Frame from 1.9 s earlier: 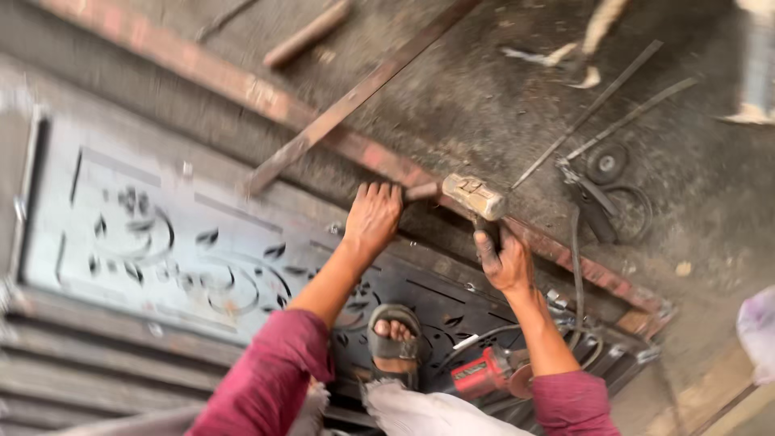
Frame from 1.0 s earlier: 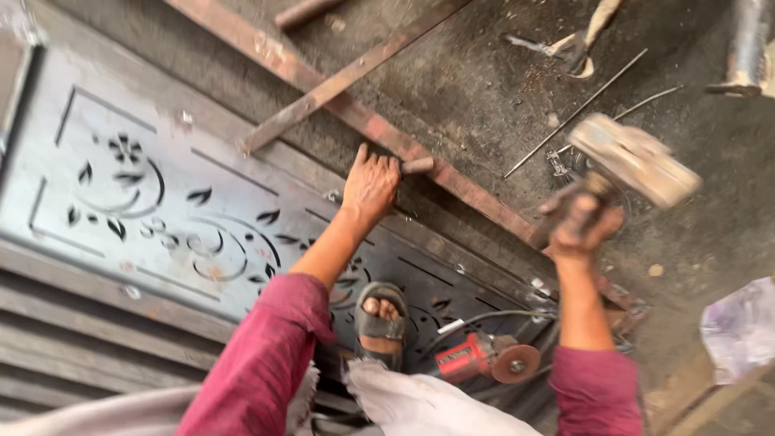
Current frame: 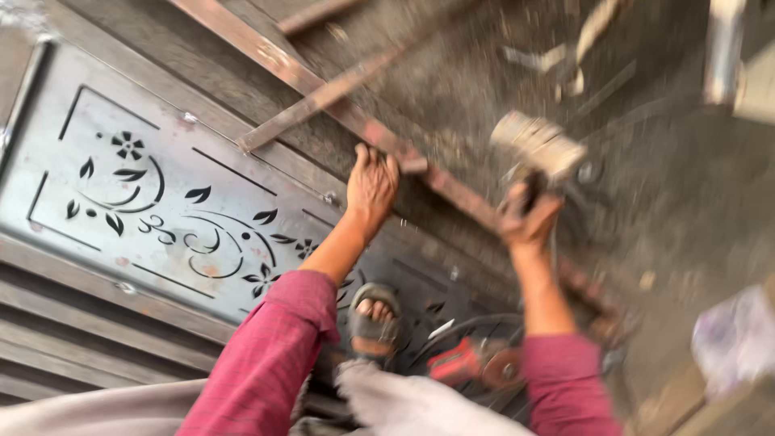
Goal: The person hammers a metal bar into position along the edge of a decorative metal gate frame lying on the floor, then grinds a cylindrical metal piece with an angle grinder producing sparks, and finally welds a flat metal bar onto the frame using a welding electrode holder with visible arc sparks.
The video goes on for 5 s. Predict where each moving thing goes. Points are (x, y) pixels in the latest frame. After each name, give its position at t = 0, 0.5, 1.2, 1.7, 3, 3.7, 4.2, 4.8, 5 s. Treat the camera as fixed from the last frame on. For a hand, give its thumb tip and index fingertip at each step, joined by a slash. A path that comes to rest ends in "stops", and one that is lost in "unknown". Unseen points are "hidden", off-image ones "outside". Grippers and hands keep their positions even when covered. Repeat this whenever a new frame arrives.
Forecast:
short sledge hammer: (533, 167) (562, 157) (469, 210) (449, 192) (509, 242) (481, 175) (472, 196) stops
short rusty metal pipe: (402, 167) (398, 164) (393, 166) (392, 163) (386, 177) (377, 166) (404, 156) (379, 166) (378, 167)
left hand: (389, 172)/(382, 165) (386, 168)/(376, 156) (377, 171)/(370, 162) (378, 170)/(369, 160) (372, 186)/(368, 184) (367, 165)/(359, 161) (424, 170)/(407, 159) (394, 157)/(372, 162) (379, 159)/(367, 162)
right hand: (507, 184)/(512, 181) (547, 177)/(543, 187) (456, 194)/(471, 190) (462, 201)/(475, 206) (459, 234)/(475, 213) (471, 190)/(478, 190) (469, 211)/(475, 221) (472, 208)/(475, 226) (472, 209)/(482, 229)

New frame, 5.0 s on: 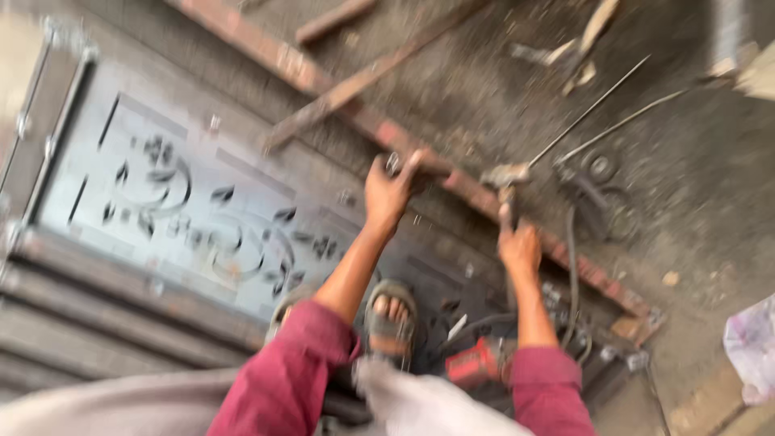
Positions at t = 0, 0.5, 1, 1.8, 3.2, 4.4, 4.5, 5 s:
short sledge hammer: (506, 196) (504, 194) (504, 195) (485, 193) (464, 182) (581, 223) (514, 207) (605, 231)
short rusty metal pipe: (414, 166) (415, 166) (408, 168) (403, 164) (402, 157) (404, 163) (405, 164) (403, 154)
left hand: (416, 158)/(402, 162) (404, 164)/(394, 170) (399, 176)/(396, 163) (386, 155)/(378, 152) (371, 166)/(366, 139) (377, 177)/(377, 167) (378, 174)/(379, 164) (378, 167)/(374, 161)
right hand: (504, 207)/(513, 227) (501, 207)/(507, 212) (502, 206)/(505, 220) (481, 211)/(492, 221) (456, 203)/(475, 202) (513, 227)/(518, 215) (472, 200)/(489, 195) (494, 199)/(510, 183)

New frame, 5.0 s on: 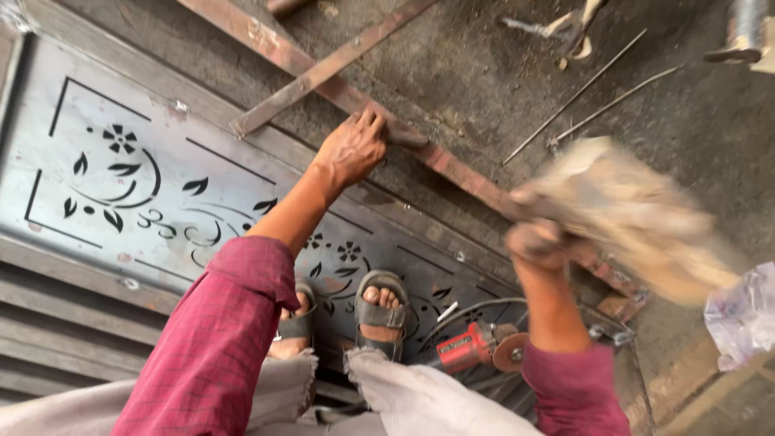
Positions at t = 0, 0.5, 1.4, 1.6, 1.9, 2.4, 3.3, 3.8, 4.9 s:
short sledge hammer: (612, 220) (514, 163) (542, 160) (499, 194) (480, 166) (480, 175) (443, 167) (457, 154) (498, 155)
short rusty metal pipe: (400, 137) (396, 140) (388, 137) (388, 139) (383, 141) (393, 151) (394, 159) (400, 152) (390, 142)
left hand: (374, 151)/(369, 144) (375, 146)/(374, 131) (368, 156)/(360, 149) (367, 155)/(360, 148) (363, 152)/(359, 145) (390, 164)/(371, 145) (389, 167)/(381, 155) (387, 158)/(382, 153) (382, 142)/(376, 136)
right hand: (499, 187)/(514, 170) (503, 194)/(521, 194) (511, 188)/(536, 177) (461, 192)/(471, 179) (469, 190)/(490, 197) (469, 199)/(487, 206) (456, 190)/(474, 177) (463, 173)/(478, 175) (490, 177)/(505, 186)

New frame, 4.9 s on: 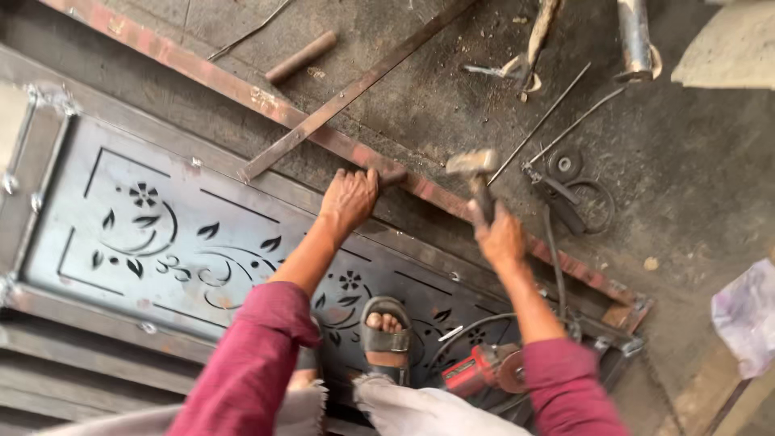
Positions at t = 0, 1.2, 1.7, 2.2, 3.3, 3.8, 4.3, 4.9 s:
short sledge hammer: (477, 180) (480, 154) (467, 172) (458, 189) (455, 174) stops
short rusty metal pipe: (383, 180) (377, 180) (413, 145) (451, 109) (591, 55) (617, 39) (622, 35) (623, 33)
left hand: (375, 181)/(369, 176) (365, 184)/(358, 183) (403, 147)/(424, 152) (455, 106)/(449, 105) (585, 50)/(603, 54) (614, 34)/(634, 37) (612, 30)/(641, 31) (614, 26)/(643, 23)
right hand: (476, 202)/(492, 210) (465, 179)/(472, 181) (464, 195)/(485, 187) (484, 199)/(505, 197) (680, 99)/(692, 83) (668, 77)/(645, 86) (665, 72)/(651, 109) (664, 80)/(661, 110)

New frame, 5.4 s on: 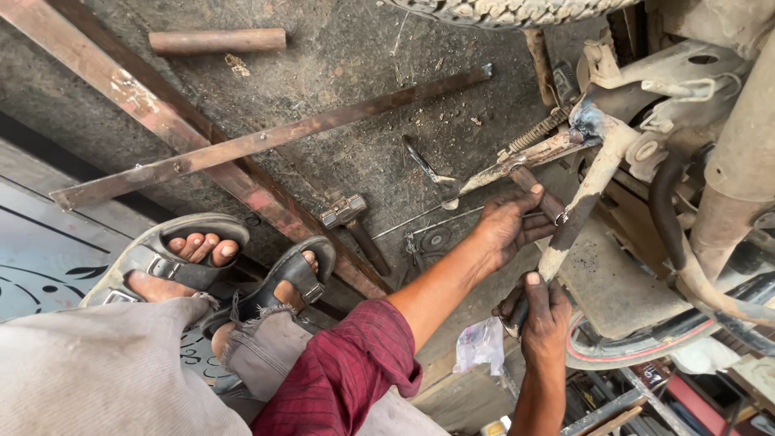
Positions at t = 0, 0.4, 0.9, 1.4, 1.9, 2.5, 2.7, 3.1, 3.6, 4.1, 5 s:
short rusty metal pipe: (538, 194) (538, 194) (538, 198) (539, 198) (541, 197) (543, 196) (541, 194) (454, 210) (360, 215) (298, 209) (231, 239)
red angle grinder: hidden hidden hidden hidden hidden hidden hidden hidden (307, 393) (307, 393) (281, 371)
left hand: (537, 189)/(545, 199) (540, 193)/(547, 199) (537, 196)/(547, 200) (540, 196)/(548, 199) (541, 192)/(548, 198) (543, 187)/(553, 199) (541, 187)/(550, 196) (453, 216)/(448, 192) (342, 203)/(351, 172) (287, 205)/(287, 184) (211, 235)/(221, 214)
right hand: (533, 274)/(519, 283) (536, 276)/(521, 284) (535, 278)/(520, 287) (538, 273)/(519, 277) (539, 272)/(521, 276) (541, 271)/(523, 275) (540, 270)/(522, 274) (513, 257)/(499, 267) (481, 204)/(490, 198) (309, 388)/(314, 388) (279, 344)/(291, 350)

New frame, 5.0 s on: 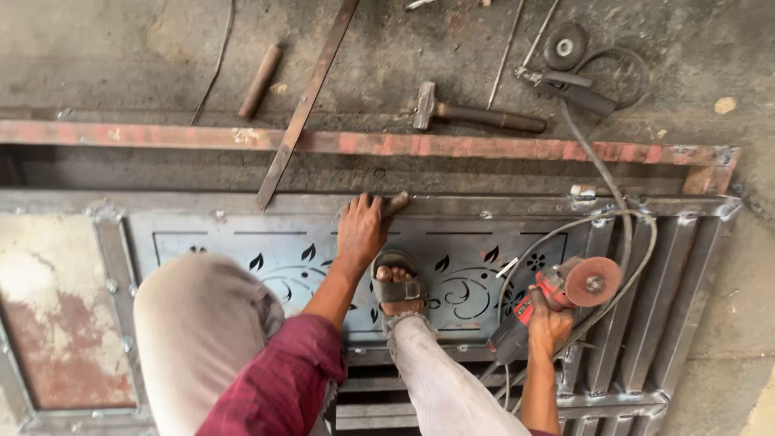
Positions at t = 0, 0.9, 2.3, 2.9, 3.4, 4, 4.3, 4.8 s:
short rusty metal pipe: (390, 207) (391, 201) (399, 195) (400, 198) (408, 201) stops
red angle grinder: (547, 303) (623, 283) (543, 267) (544, 286) (532, 286) (522, 279) (496, 270) (477, 249)
left hand: (388, 221)/(379, 202) (565, 373)/(557, 282) (403, 200)/(397, 188) (404, 206)/(400, 191) (413, 214)/(403, 196) (413, 215)/(401, 198) (411, 221)/(406, 197) (412, 222)/(409, 192)
right hand: (533, 286)/(558, 289) (630, 304)/(600, 256) (537, 272)/(553, 257) (537, 291)/(552, 276) (528, 291)/(548, 273) (516, 292)/(539, 269) (491, 282)/(517, 259) (475, 263)/(502, 234)

